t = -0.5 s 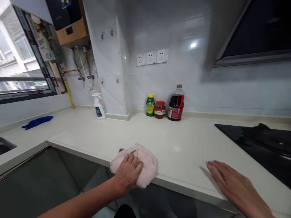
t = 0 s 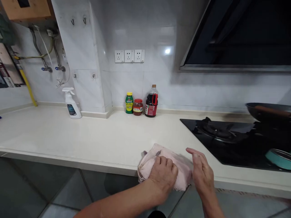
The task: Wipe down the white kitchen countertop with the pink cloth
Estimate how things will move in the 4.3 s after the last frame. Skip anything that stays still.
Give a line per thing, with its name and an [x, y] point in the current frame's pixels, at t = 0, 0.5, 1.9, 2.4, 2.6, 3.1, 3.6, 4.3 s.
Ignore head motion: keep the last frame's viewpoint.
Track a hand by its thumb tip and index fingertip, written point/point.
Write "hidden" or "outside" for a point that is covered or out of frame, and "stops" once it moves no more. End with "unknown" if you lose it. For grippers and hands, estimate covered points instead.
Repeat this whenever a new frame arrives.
pink cloth: [165, 167] [160, 165] [265, 178] [195, 171] [178, 170] [191, 150] [194, 155] [187, 141]
left hand: [172, 175]/[171, 168] [134, 159]/[137, 149] unknown
right hand: [192, 157]/[184, 152] [153, 183]/[152, 159] [263, 194]/[258, 171] [198, 186]/[190, 165] [185, 183]/[175, 166] [194, 159]/[196, 141] [188, 156]/[188, 147] [178, 138]/[182, 134]

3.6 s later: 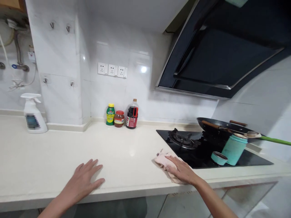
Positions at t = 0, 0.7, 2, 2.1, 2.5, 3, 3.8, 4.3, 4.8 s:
pink cloth: [171, 166] [164, 152] [160, 148] [158, 145] [136, 139] [130, 158] [135, 146] [149, 172] [136, 165]
left hand: [101, 180]/[101, 167] [123, 170]/[124, 160] [116, 164]/[119, 164] [116, 164]/[119, 165] [117, 162]/[120, 161] [114, 149]/[115, 151] [111, 146]/[113, 148] [112, 148]/[112, 151] [113, 149]/[113, 150]
right hand: [166, 167]/[165, 158] [157, 151]/[160, 146] [155, 148]/[159, 142] [152, 145]/[156, 138] [131, 139]/[134, 134] [127, 162]/[123, 153] [130, 146]/[133, 140] [147, 172]/[147, 163] [128, 163]/[134, 156]

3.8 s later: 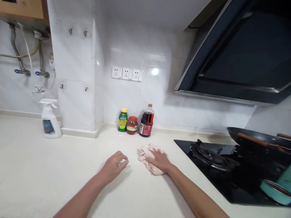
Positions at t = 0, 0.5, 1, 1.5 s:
pink cloth: [152, 159] [174, 200] [156, 188] [152, 193]
left hand: [127, 160]/[128, 162] [127, 163]/[127, 166] [129, 164]/[129, 165] [164, 210]/[159, 188]
right hand: [146, 159]/[149, 151] [172, 202]/[169, 185] [147, 185]/[152, 173] [199, 189]/[195, 183]

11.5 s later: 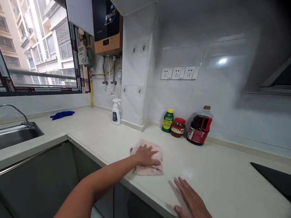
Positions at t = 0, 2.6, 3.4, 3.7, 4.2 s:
pink cloth: [147, 158] hidden outside [165, 198] outside
left hand: [161, 165]/[157, 152] [149, 169]/[148, 160] [149, 169]/[148, 159] [145, 163]/[146, 157] [144, 164]/[145, 159]

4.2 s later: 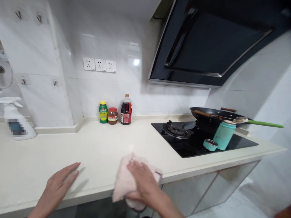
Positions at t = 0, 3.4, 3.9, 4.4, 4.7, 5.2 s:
pink cloth: [135, 180] [115, 136] [75, 162] [125, 138] [89, 160] [141, 152]
right hand: [126, 202]/[127, 168] [107, 136]/[111, 129] [66, 171]/[59, 159] [117, 137]/[121, 131] [75, 171]/[76, 152] [134, 151]/[136, 142]

